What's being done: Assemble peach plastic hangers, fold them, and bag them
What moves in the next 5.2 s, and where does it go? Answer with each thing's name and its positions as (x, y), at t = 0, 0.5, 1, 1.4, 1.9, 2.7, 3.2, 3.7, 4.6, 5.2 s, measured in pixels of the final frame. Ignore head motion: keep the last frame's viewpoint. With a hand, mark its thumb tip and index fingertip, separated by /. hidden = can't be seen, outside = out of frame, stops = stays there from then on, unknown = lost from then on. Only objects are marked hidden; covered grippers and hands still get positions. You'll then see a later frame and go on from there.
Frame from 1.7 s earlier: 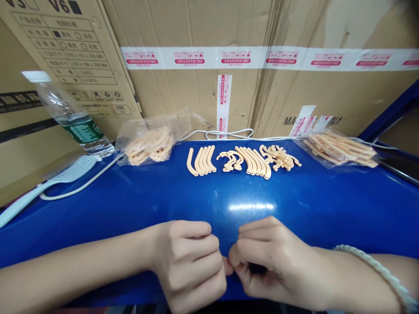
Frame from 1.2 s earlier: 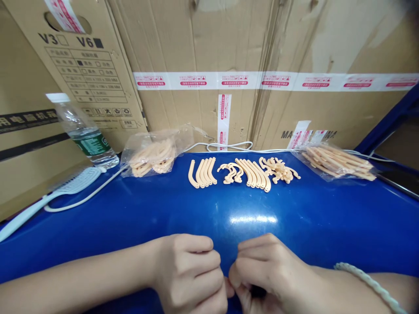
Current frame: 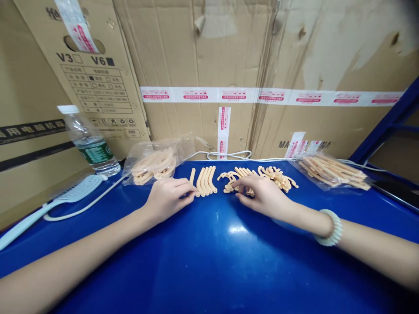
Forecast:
peach plastic hanger arm: (192, 181) (190, 179) (190, 183) (191, 183) (195, 176) (216, 209) (215, 200) (212, 209) (214, 227) (212, 221)
peach plastic hanger hook: (224, 175) (224, 175) (222, 170) (233, 162) (238, 187) (239, 191) (260, 207) (245, 191) (252, 197) (250, 193)
left hand: (194, 190)/(195, 193) (190, 192)/(192, 196) (189, 195)/(196, 193) (193, 191)/(197, 192) (196, 189)/(203, 189) (219, 210)/(204, 206) (220, 210)/(200, 206) (223, 218)/(207, 205) (226, 229)/(217, 230) (226, 225)/(214, 223)
right hand: (239, 194)/(233, 190) (227, 186)/(223, 187) (222, 177)/(221, 176) (243, 155)/(238, 157) (253, 183)/(245, 182) (244, 207)/(239, 204) (244, 214)/(246, 210) (240, 214)/(242, 217) (237, 219)/(246, 221) (236, 215)/(243, 216)

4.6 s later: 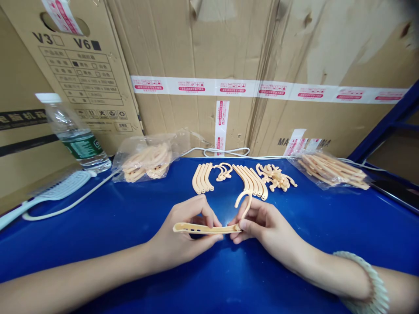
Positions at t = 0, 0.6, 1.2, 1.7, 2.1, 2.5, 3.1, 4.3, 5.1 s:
peach plastic hanger arm: (206, 230) (204, 223) (201, 206) (198, 201) (192, 196) (192, 195) (194, 195) (202, 206) (201, 206)
peach plastic hanger hook: (248, 197) (246, 193) (244, 188) (230, 186) (222, 179) (221, 178) (217, 183) (214, 207) (213, 211)
peach plastic hanger arm: (243, 178) (243, 178) (243, 178) (243, 178) (243, 178) (248, 178) (239, 179) (246, 200) (242, 201)
left hand: (220, 231)/(210, 233) (220, 227)/(206, 225) (213, 213)/(199, 201) (221, 220)/(210, 206) (217, 209)/(205, 198) (216, 209)/(206, 194) (220, 211)/(205, 192) (224, 232)/(213, 217) (223, 231)/(212, 215)
right hand: (232, 222)/(241, 222) (231, 217)/(239, 218) (232, 213)/(231, 211) (239, 199)/(246, 198) (247, 192)/(239, 186) (250, 181)/(246, 183) (252, 192)/(246, 184) (231, 229)/(230, 227) (230, 222)/(230, 225)

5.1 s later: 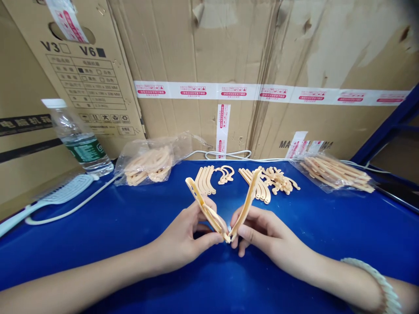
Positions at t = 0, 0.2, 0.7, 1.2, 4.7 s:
peach plastic hanger arm: (205, 210) (206, 216) (203, 213) (188, 194) (217, 210)
peach plastic hanger hook: (217, 215) (218, 223) (222, 205) (211, 179) (238, 186)
peach plastic hanger arm: (247, 206) (248, 209) (254, 212) (247, 212) (261, 210)
left hand: (227, 235)/(216, 219) (229, 240)/(216, 224) (225, 237)/(210, 220) (216, 210)/(198, 199) unknown
right hand: (235, 227)/(234, 230) (235, 231)/(232, 234) (227, 246)/(230, 233) (256, 210)/(255, 205) (280, 190)/(286, 191)

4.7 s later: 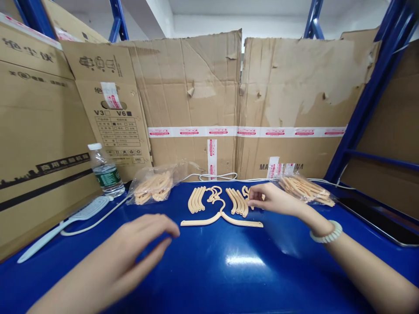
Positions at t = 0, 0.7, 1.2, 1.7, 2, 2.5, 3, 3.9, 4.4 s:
peach plastic hanger arm: (191, 202) (191, 201) (188, 196) (188, 204) (189, 202) (182, 196) (201, 211) (191, 218) (192, 220)
peach plastic hanger hook: (211, 192) (211, 192) (211, 192) (212, 193) (215, 180) (226, 197) (223, 206) (232, 194) (222, 199)
right hand: (246, 204)/(252, 205) (218, 198)/(215, 195) (216, 199)/(213, 200) (209, 195)/(211, 194) (216, 184)/(218, 183) (226, 197)/(225, 195) (227, 199)/(227, 199) (218, 210)/(219, 207) (215, 215)/(214, 220)

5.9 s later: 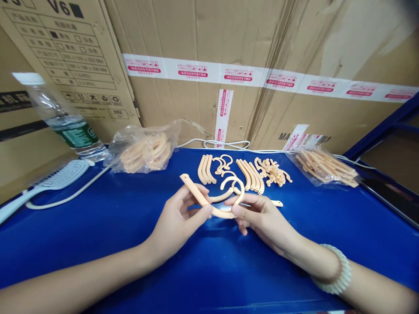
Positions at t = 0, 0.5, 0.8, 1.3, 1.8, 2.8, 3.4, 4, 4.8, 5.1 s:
peach plastic hanger arm: (204, 202) (194, 198) (192, 198) (188, 196) (188, 197) (195, 201) (192, 202) (192, 202) (204, 198) (210, 204)
peach plastic hanger hook: (239, 183) (214, 183) (217, 180) (227, 179) (214, 185) hidden (212, 199) (216, 191) (233, 171) (233, 175)
peach plastic hanger arm: (246, 174) (246, 174) (246, 174) (243, 170) (237, 173) (236, 190) (240, 198) (242, 197) (256, 199) (255, 205)
left hand: (215, 208)/(208, 197) (223, 216)/(212, 210) (221, 210)/(214, 208) (219, 209)/(216, 204) (222, 214)/(213, 208) (226, 225)/(215, 214) (224, 224)/(213, 214) (225, 223)/(209, 216) (199, 197)/(195, 197) (202, 202)/(200, 206)
right hand: (230, 210)/(225, 207) (247, 182)/(241, 180) (245, 186)/(239, 190) (246, 185)/(241, 188) (253, 180)/(246, 178) (227, 213)/(225, 201) (226, 218)/(227, 213) (225, 219)/(231, 213) (259, 201)/(259, 199) (260, 206)/(261, 205)

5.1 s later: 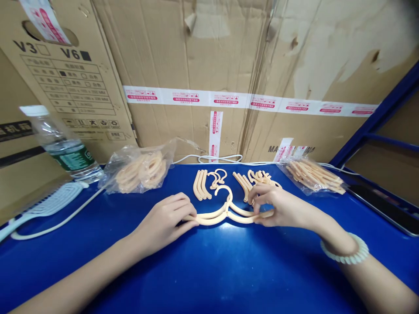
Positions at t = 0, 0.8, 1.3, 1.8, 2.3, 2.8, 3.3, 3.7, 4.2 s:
left hand: (198, 220)/(196, 224) (196, 222)/(201, 221) (197, 226)/(191, 229) (194, 219)/(196, 219) (193, 218)/(196, 216) (175, 192)/(190, 194) (181, 194)/(197, 191) (182, 196)/(201, 190) (185, 197)/(199, 194)
right hand: (255, 220)/(256, 219) (260, 220)/(259, 217) (259, 221)/(259, 213) (259, 218)/(260, 213) (258, 215)/(259, 209) (265, 178)/(268, 184) (268, 178)/(271, 184) (264, 181)/(266, 186) (258, 181)/(255, 178)

